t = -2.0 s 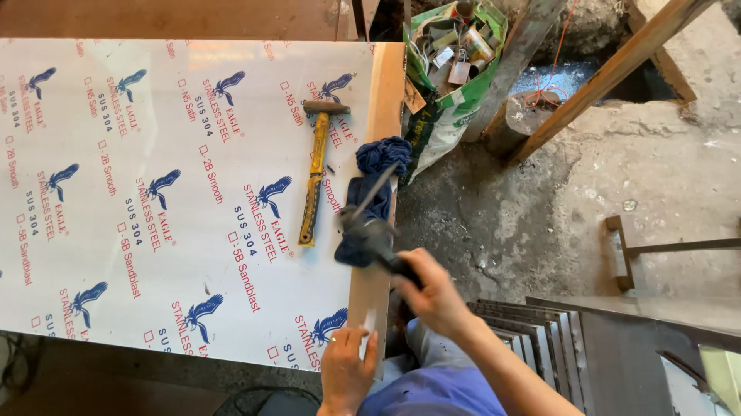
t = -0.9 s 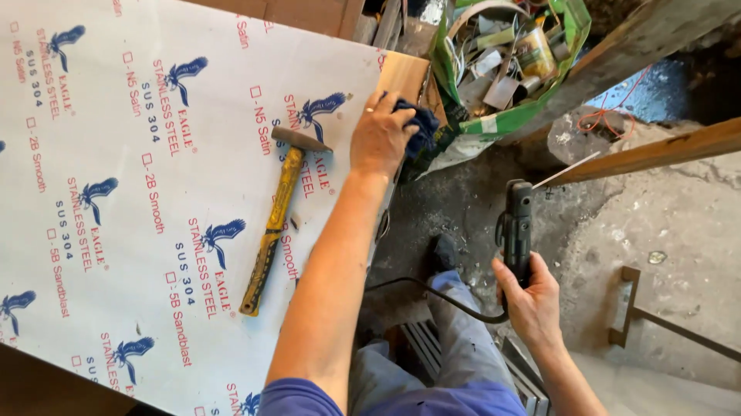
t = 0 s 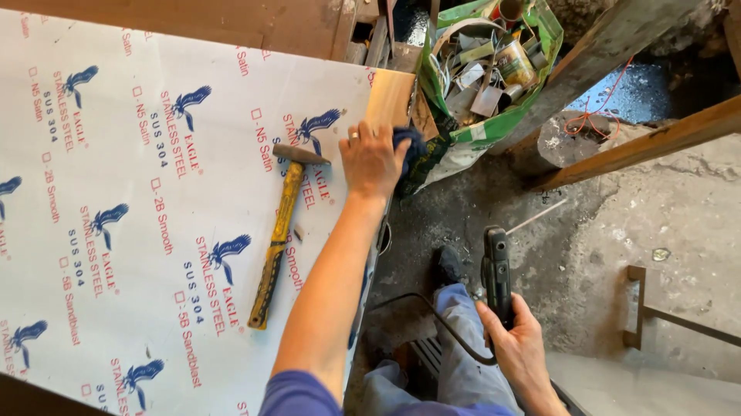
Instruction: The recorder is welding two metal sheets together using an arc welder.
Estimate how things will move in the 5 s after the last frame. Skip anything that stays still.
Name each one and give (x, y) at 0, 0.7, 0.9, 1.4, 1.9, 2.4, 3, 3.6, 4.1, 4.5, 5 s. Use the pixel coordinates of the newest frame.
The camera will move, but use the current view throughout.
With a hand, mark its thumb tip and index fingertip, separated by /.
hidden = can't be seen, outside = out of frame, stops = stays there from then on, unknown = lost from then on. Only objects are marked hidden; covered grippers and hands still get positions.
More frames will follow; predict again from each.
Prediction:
black electrode holder with welding rod: (497, 275) (501, 267) (503, 266) (502, 267) (508, 269) (509, 270) (517, 267) (495, 283) (499, 279) (505, 273) (505, 274)
long dark navy rag: (406, 142) (411, 150) (422, 95) (427, 175) (416, 88) (379, 202) (401, 115) (451, 209) (364, 154) (366, 144) (398, 115)
left hand: (408, 144)/(385, 133) (412, 168)/(415, 151) (415, 100)/(409, 82) (419, 184)/(426, 175) (398, 95)/(397, 89) (406, 225)/(404, 209) (428, 135)/(419, 131) (426, 216)/(430, 210) (423, 121)/(395, 106) (415, 109)/(397, 99) (409, 159)/(404, 114)
right hand: (480, 307)/(487, 307) (486, 298)/(492, 300) (488, 296)/(494, 297) (488, 295)/(493, 295) (491, 299)/(495, 300) (492, 299)/(496, 300) (496, 298)/(501, 297) (478, 310)/(482, 314) (481, 308)/(486, 310) (487, 302)/(492, 307) (486, 301)/(491, 304)

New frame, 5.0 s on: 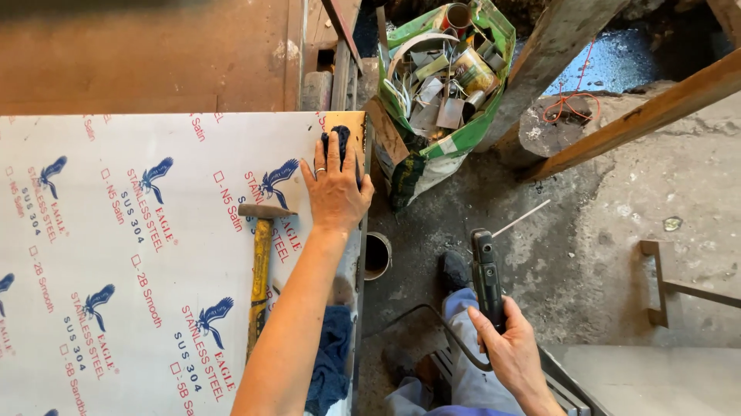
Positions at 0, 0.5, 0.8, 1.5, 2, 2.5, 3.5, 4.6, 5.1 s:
black electrode holder with welding rod: (487, 278) (472, 275) (468, 273) (473, 273) (471, 275) (470, 274) (470, 273) (466, 273) (468, 268)
long dark navy rag: (338, 146) (341, 163) (334, 173) (321, 90) (315, 60) (309, 32) (344, 166) (335, 169) (344, 160)
left hand: (366, 181)/(349, 139) (348, 192)/(345, 158) (349, 194)/(316, 176) (290, 98)/(292, 99) outside (267, 37)/(282, 42) (337, 153)/(313, 125) (340, 172)/(327, 141) (359, 187)/(353, 153)
right hand: (473, 311)/(480, 311) (461, 311)/(474, 292) (460, 308)/(469, 293) (462, 309)/(471, 295) (458, 311)/(469, 297) (459, 312)/(469, 297) (459, 308)/(470, 296) (457, 303)/(467, 292) (458, 302)/(468, 293)

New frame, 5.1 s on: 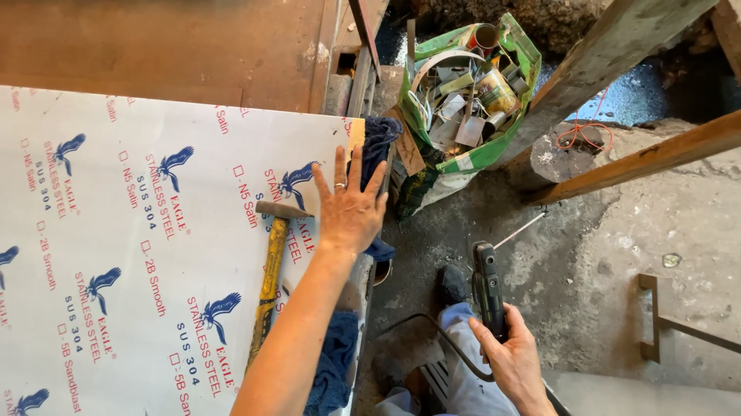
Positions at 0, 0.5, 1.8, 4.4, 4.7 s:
black electrode holder with welding rod: (487, 290) (483, 293) (475, 263) (490, 261) (496, 268)
long dark navy rag: (375, 168) (379, 151) (357, 216) stops
left hand: (388, 196)/(386, 162) (394, 178)/(388, 145) (424, 396)/(419, 390) outside (298, 410)/(245, 413)
right hand: (474, 324)/(483, 315) (470, 326)/(479, 315) (461, 299)/(470, 290) (482, 281)/(472, 267) (491, 287)/(480, 278)

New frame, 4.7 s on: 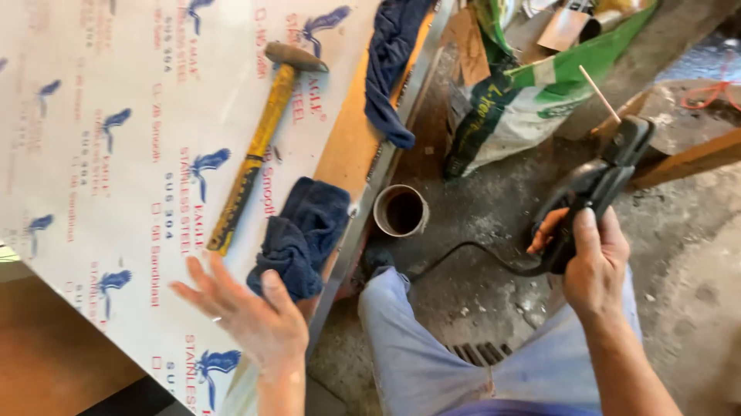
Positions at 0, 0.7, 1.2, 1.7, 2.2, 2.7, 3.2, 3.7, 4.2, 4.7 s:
black electrode holder with welding rod: (600, 185) (569, 181) (546, 171) (538, 152) (513, 145) (516, 125) (508, 127) (506, 126) (499, 134) (509, 134)
left hand: (271, 281)/(214, 262) (268, 291)/(234, 263) (389, 213)/(373, 197) (443, 98)/(425, 84) (495, 151)/(493, 136) (482, 152)/(480, 136) (471, 160)/(468, 144) (470, 160)/(466, 146) (453, 177)/(451, 161) (470, 164)/(468, 142)
right hand: (585, 213)/(568, 201) (562, 205)/(544, 182) (536, 202)/(529, 176) (528, 180)/(519, 163) (510, 173)/(495, 170) (507, 163)/(492, 168) (501, 161)/(489, 160) (501, 160)/(488, 161) (498, 165)/(482, 164) (501, 167)/(487, 170)

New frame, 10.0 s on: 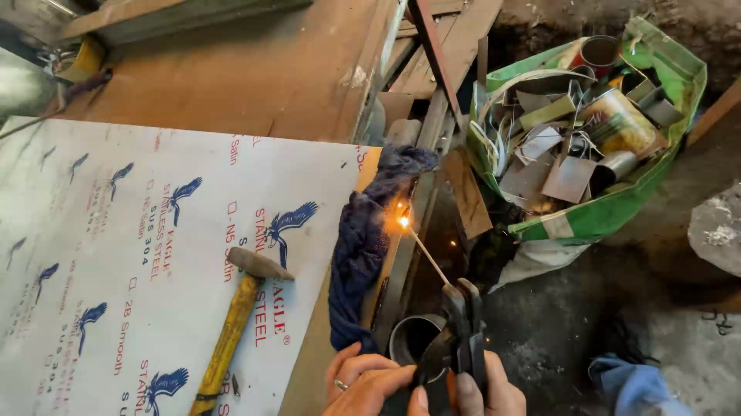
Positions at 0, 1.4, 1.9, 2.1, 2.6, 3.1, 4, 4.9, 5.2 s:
left hand: (419, 387)/(411, 369) (418, 384)/(410, 371) (409, 392)/(406, 373) (419, 388)/(411, 374) (421, 388)/(414, 375) (418, 395)/(414, 376) (421, 392)/(414, 377) (416, 390)/(412, 378) (420, 413)/(416, 402)
right hand: (466, 367)/(464, 358) (464, 368)/(461, 359) (464, 369)/(458, 356) (465, 369)/(460, 359) (451, 367)/(457, 357) (467, 372)/(463, 368) stops

